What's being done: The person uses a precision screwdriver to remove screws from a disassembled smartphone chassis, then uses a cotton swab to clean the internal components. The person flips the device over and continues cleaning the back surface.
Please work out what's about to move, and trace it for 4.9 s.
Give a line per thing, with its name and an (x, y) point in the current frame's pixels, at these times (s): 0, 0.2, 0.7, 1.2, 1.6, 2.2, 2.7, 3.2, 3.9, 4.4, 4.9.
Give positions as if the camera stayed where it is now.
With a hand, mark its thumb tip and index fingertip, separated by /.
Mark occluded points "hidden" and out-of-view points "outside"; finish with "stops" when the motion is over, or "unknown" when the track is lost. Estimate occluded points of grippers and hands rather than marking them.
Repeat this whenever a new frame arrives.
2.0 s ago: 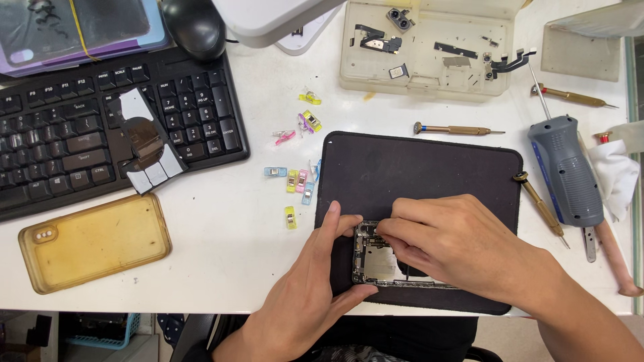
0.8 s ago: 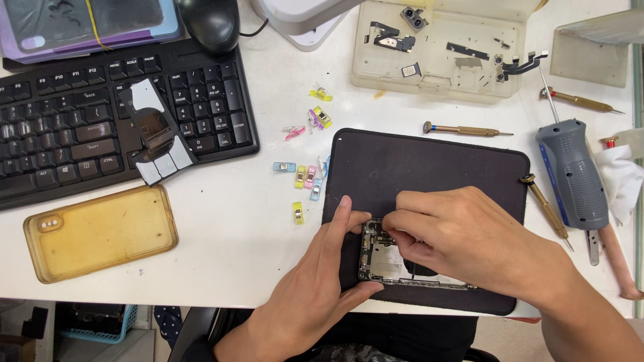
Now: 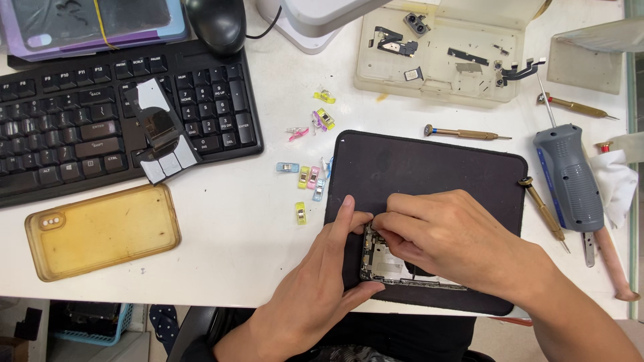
disassembled smartphone chassis: (416, 261) (416, 261) (417, 262) (416, 262) (416, 261) (428, 257) (430, 256) (433, 258) (443, 292) (456, 274) (448, 290)
white cotton swab: hidden hidden hidden hidden hidden (441, 220) (461, 203) (464, 204) (476, 175) stops
left hand: (384, 292)/(347, 198) (383, 292)/(345, 198) (382, 293)/(345, 198) (382, 293)/(345, 198) (382, 291)/(345, 198) (383, 293)/(344, 200) (383, 291)/(343, 199) (385, 299)/(338, 201) (402, 329)/(354, 212) (378, 294)/(384, 241) (394, 296)/(380, 251)
right hand: (385, 243)/(384, 226) (385, 244)/(384, 227) (386, 243)/(386, 227) (386, 244)/(387, 228) (388, 249)/(388, 229) (434, 227)/(430, 210) (447, 208)/(449, 192) (474, 229)/(470, 205) (444, 334)/(420, 244) (504, 256)/(420, 256) (495, 259)/(416, 260)

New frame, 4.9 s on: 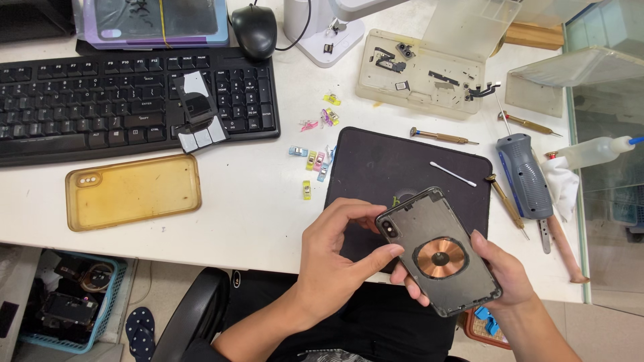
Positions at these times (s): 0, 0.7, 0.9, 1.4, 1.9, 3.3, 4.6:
disassembled smartphone chassis: (439, 251) (436, 259) (436, 251) (420, 204) (417, 208) (439, 257) (418, 262)
white cleaning cloth: (562, 185) (562, 185) (562, 185) (562, 185) (564, 190) (466, 313) hidden
left hand: (395, 248)/(384, 210) (370, 216)/(387, 220) (383, 228)/(387, 202) (444, 281)/(405, 177) (415, 256)/(409, 177) (421, 285)/(451, 224) (394, 300)/(429, 235)
right hand: (475, 231)/(410, 240) (479, 246)/(409, 247) (479, 241)/(408, 244) (441, 233)/(408, 191) (568, 191)/(586, 175) (476, 315)/(480, 312) (446, 274)/(449, 268)

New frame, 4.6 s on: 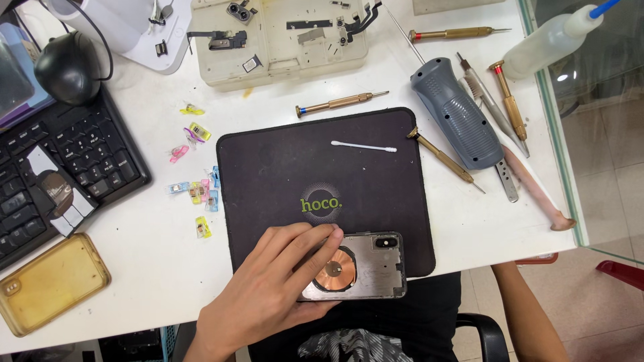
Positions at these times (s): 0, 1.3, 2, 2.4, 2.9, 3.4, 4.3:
white cleaning cloth: hidden (401, 245) (401, 242) (401, 243) (436, 247) (396, 247) (397, 245)
right hand: (471, 211)/(475, 202) (400, 263)/(381, 240) (399, 262)/(384, 239) (409, 264)/(388, 239) (429, 261)/(415, 239) (405, 263)/(387, 239) (408, 267)/(391, 243)

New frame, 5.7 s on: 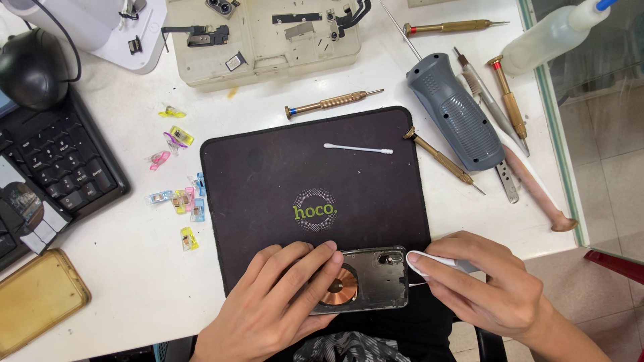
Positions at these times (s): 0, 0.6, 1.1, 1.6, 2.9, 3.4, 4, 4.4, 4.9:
white cleaning cloth: (438, 261) (411, 265) (399, 267) (400, 256) (451, 254) (417, 254) (418, 259) (409, 259) (417, 255)
right hand: (421, 275)/(413, 254) (411, 287)/(396, 257) (403, 287)/(391, 261) (399, 277)/(386, 255) (426, 264)/(429, 249) (411, 275)/(398, 253) (414, 278)/(401, 253) (416, 279)/(399, 254) (409, 272)/(399, 253)

